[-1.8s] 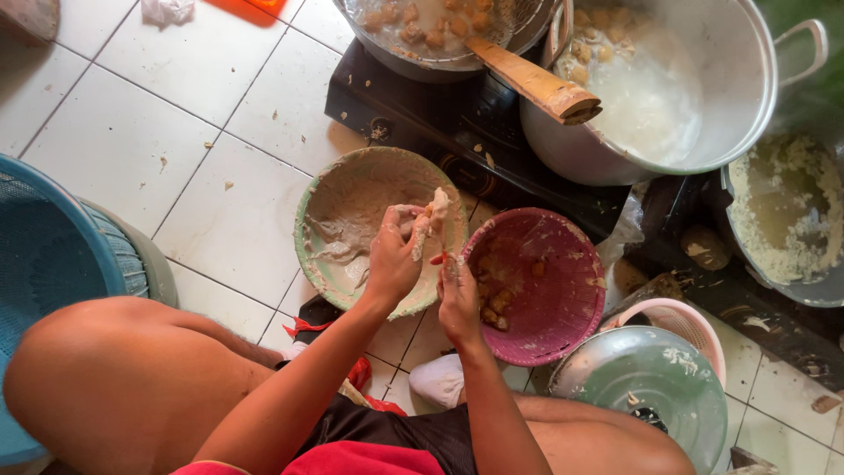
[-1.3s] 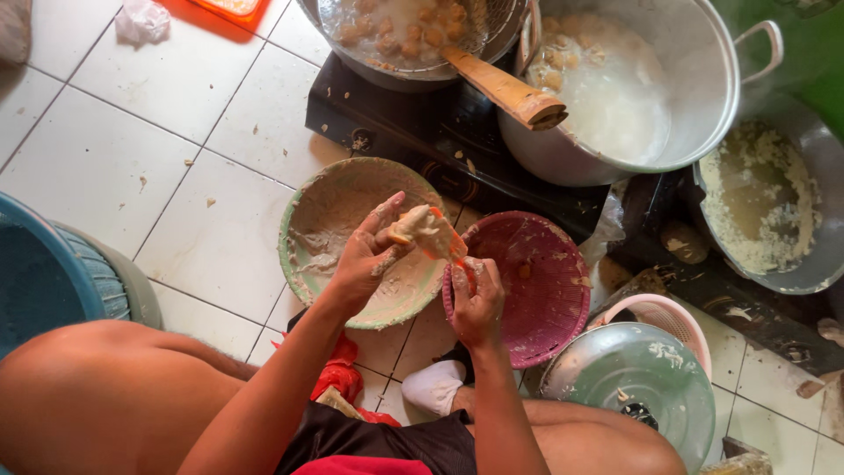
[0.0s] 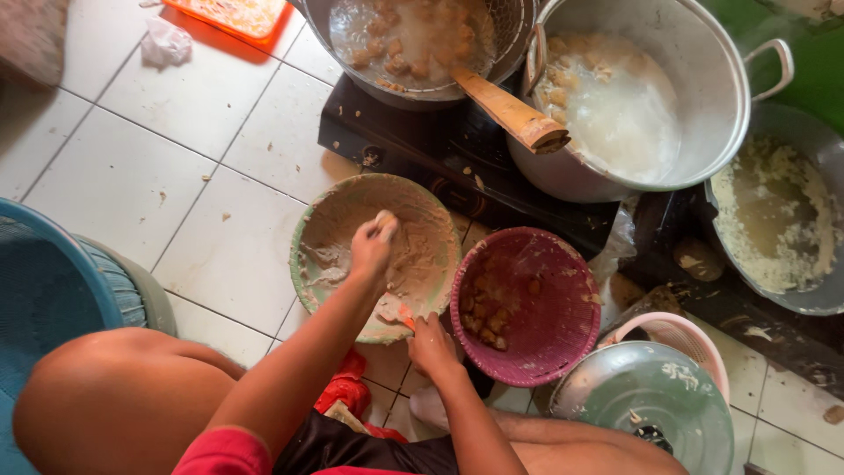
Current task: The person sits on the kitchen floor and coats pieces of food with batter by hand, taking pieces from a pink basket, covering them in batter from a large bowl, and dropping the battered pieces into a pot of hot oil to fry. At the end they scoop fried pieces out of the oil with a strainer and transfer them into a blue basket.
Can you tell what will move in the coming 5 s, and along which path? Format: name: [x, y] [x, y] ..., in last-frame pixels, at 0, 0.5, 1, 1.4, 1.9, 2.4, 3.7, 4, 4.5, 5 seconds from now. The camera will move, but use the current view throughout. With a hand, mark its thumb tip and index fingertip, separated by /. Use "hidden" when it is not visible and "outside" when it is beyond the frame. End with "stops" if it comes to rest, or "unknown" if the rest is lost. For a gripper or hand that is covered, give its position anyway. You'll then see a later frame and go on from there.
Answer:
small orange spatula: [401, 313] [413, 317] [413, 317] [413, 317] [413, 317] [413, 317] [362, 317] [344, 321] [377, 276] [396, 272]
golden tofu piece: hidden hidden hidden hidden hidden [432, 276] [289, 316] [294, 311] [343, 260] [372, 251]
left hand: [396, 214]/[389, 208] [359, 180]/[341, 146] [380, 299]/[366, 269] [383, 298]/[379, 280] [393, 301]/[396, 286] [431, 290]/[431, 273] [299, 300]/[294, 309] [300, 303]/[294, 299] [334, 257]/[330, 253] [371, 249]/[347, 231]
right hand: [411, 339]/[418, 325] [467, 282]/[470, 282] [484, 324]/[484, 318] [495, 310]/[504, 299] [493, 321]/[503, 320] [442, 280]/[438, 273] [379, 329]/[381, 328] [362, 335]/[360, 330] [397, 302]/[385, 305] [418, 298]/[400, 303]

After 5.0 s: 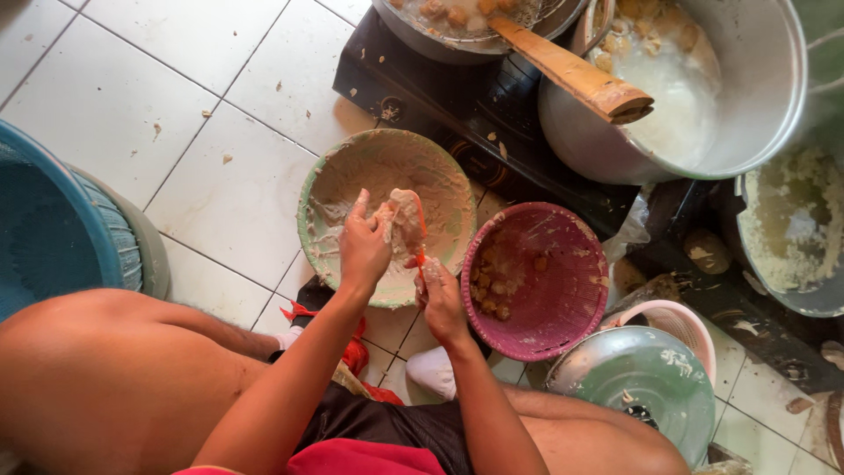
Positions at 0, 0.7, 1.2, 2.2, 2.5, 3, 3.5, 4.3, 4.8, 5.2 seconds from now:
small orange spatula: [414, 236] [452, 232] [461, 230] [439, 284] [439, 284] [439, 284] [439, 284] [394, 282] [363, 244] [336, 256]
golden tofu piece: [388, 212] [409, 224] [407, 206] hidden hidden hidden hidden hidden hidden hidden
golden tofu piece: hidden hidden hidden hidden hidden hidden [463, 242] [283, 249] [298, 264] [295, 262]
left hand: [387, 209]/[361, 188] [410, 241]/[414, 204] [418, 207]/[415, 197] [270, 201]/[263, 224] [271, 210]/[292, 222] [353, 216]/[355, 207] [466, 254]/[462, 232] [281, 244]/[273, 250] [303, 254]/[299, 257] [293, 254]/[289, 258]
right hand: [430, 265]/[411, 268] [460, 259]/[460, 250] [464, 260]/[468, 250] [507, 264]/[510, 264] [483, 290]/[492, 276] [494, 265]/[497, 269] [474, 255]/[468, 248] [419, 301]/[416, 287] [381, 259]/[380, 261] [358, 276]/[350, 285]

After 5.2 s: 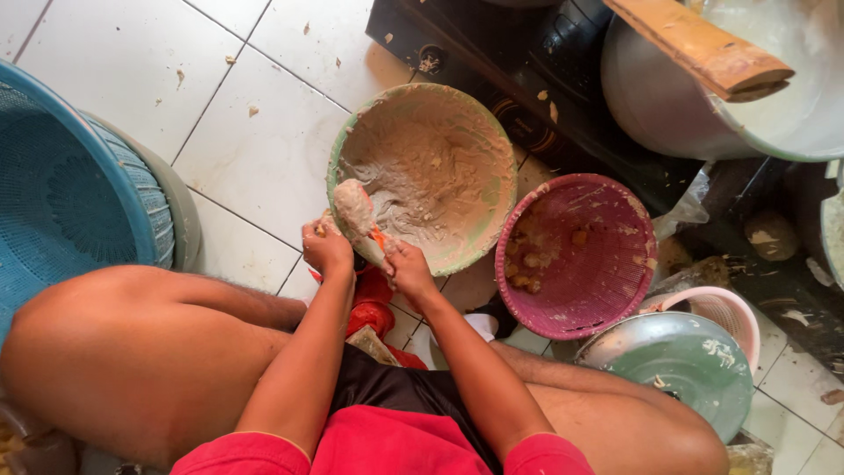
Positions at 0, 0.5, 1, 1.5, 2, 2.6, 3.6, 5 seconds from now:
small orange spatula: [367, 223] [434, 207] [484, 204] [445, 213] [436, 247] [443, 250] stops
golden tofu piece: [323, 224] [416, 158] [437, 179] [394, 138] hidden hidden hidden hidden
left hand: [321, 216]/[318, 219] [400, 177]/[408, 164] [430, 205]/[430, 155] [399, 163]/[387, 131] [521, 24]/outside [391, 188]/[354, 138] [417, 235]/[412, 207] [434, 211]/[440, 209]
right hand: [387, 243]/[378, 251] [448, 237]/[442, 220] [495, 232]/[493, 214] [470, 239]/[468, 224] [441, 275]/[450, 254] [547, 248]/[552, 244] [533, 249]/[543, 243] [451, 236]/[462, 230]

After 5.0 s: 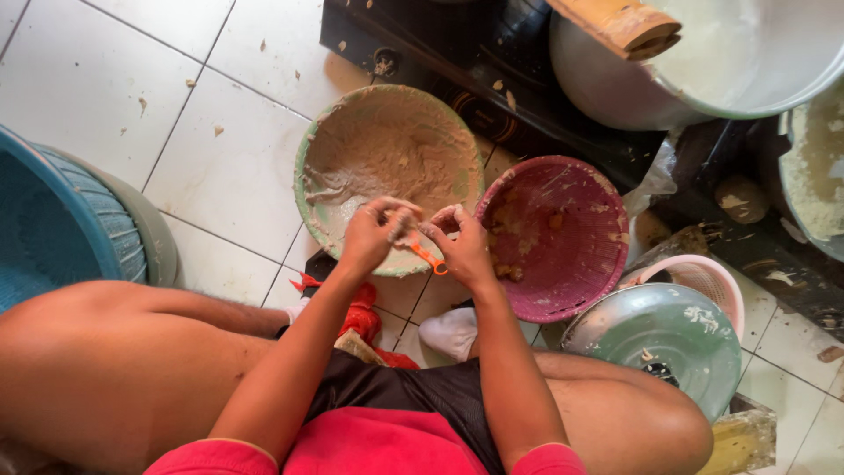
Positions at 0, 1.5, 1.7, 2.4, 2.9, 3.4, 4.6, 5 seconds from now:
small orange spatula: [419, 249] [401, 204] [417, 207] [460, 203] [454, 197] [420, 244] [432, 257] [432, 257]
golden tofu piece: [410, 214] [354, 186] [388, 183] [417, 189] [399, 178] [384, 208] hidden hidden
left hand: [404, 209]/[410, 206] [342, 191]/[341, 184] [388, 192]/[389, 179] [414, 211]/[409, 159] [414, 195]/[403, 158] [402, 201]/[388, 196] [311, 192]/[291, 186] [372, 200]/[358, 174]
right hand: [424, 231]/[434, 225] [419, 233]/[409, 234] [434, 231]/[417, 237] [471, 228]/[471, 214] [461, 225]/[451, 214] [428, 271]/[430, 259] [503, 271]/[513, 264] [515, 229]/[522, 221]

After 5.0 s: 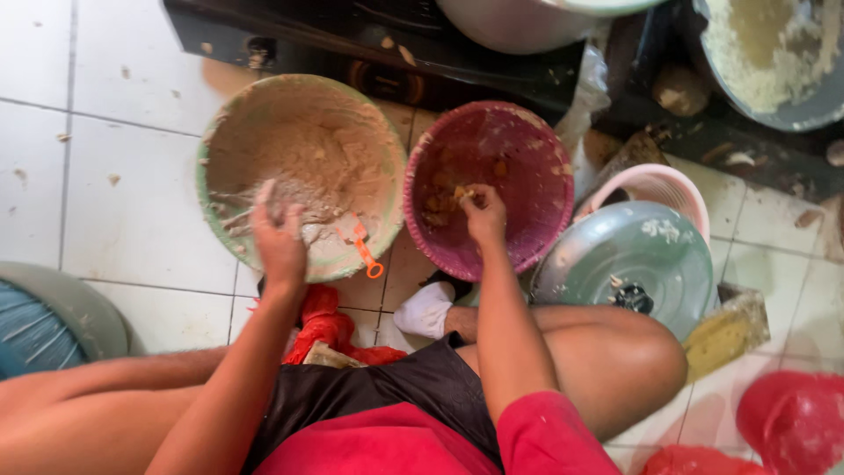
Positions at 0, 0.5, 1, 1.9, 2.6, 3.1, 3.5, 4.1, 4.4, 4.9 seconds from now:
small orange spatula: [360, 241] [360, 241] [357, 238] [305, 234] [358, 199] [373, 199] [344, 204] [367, 228] [367, 235] [363, 240]
golden tofu piece: [463, 194] [380, 197] [231, 232] [229, 239] [317, 196] [314, 206] [272, 196] [311, 75] hidden hidden
left hand: [296, 206]/[274, 183] [381, 205]/[376, 191] [238, 230]/[218, 226] [230, 231]/[224, 234] [312, 206]/[295, 169] [317, 227]/[292, 157] [292, 202]/[232, 135] [315, 95]/[256, 73] [286, 29]/outside [225, 220]/[188, 236]
right hand: [459, 189]/[464, 179] [395, 202]/[396, 194] [378, 273]/[378, 245] [336, 248]/[326, 247] [378, 221]/[376, 211] [391, 216]/[390, 207] [377, 230]/[369, 225] [385, 257]/[388, 247] [379, 266]/[385, 248] [427, 200]/[445, 183]

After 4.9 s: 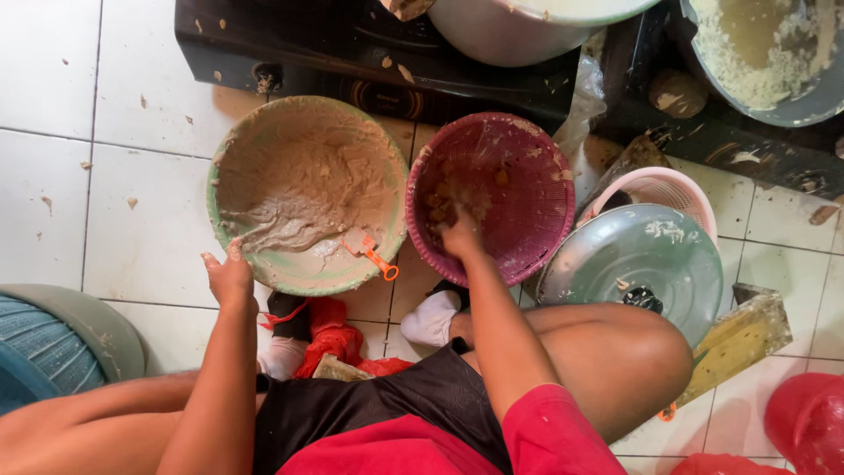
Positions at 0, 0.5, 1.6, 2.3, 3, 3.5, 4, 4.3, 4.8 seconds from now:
small orange spatula: [369, 252] [369, 252] [368, 242] [328, 246] [361, 198] [369, 191] [383, 181] stops
golden tofu piece: hidden hidden hidden hidden [343, 248] [352, 234] [361, 225] [313, 179] [319, 184]
left hand: [237, 238]/[201, 254] [293, 235]/[251, 221] [242, 232]/[244, 221] [246, 275]/[245, 264] [349, 242]/[336, 225] [346, 236]/[345, 230] [359, 231]/[372, 225] [316, 191]/[321, 181] [291, 199]/[317, 179]
right hand: [431, 211]/[448, 193] [436, 220]/[453, 209] [374, 282]/[376, 251] [339, 260]/[335, 256] [358, 229]/[354, 232] [357, 238]/[364, 231] [369, 229]/[373, 215] [394, 213]/[375, 231] [398, 212]/[393, 216]

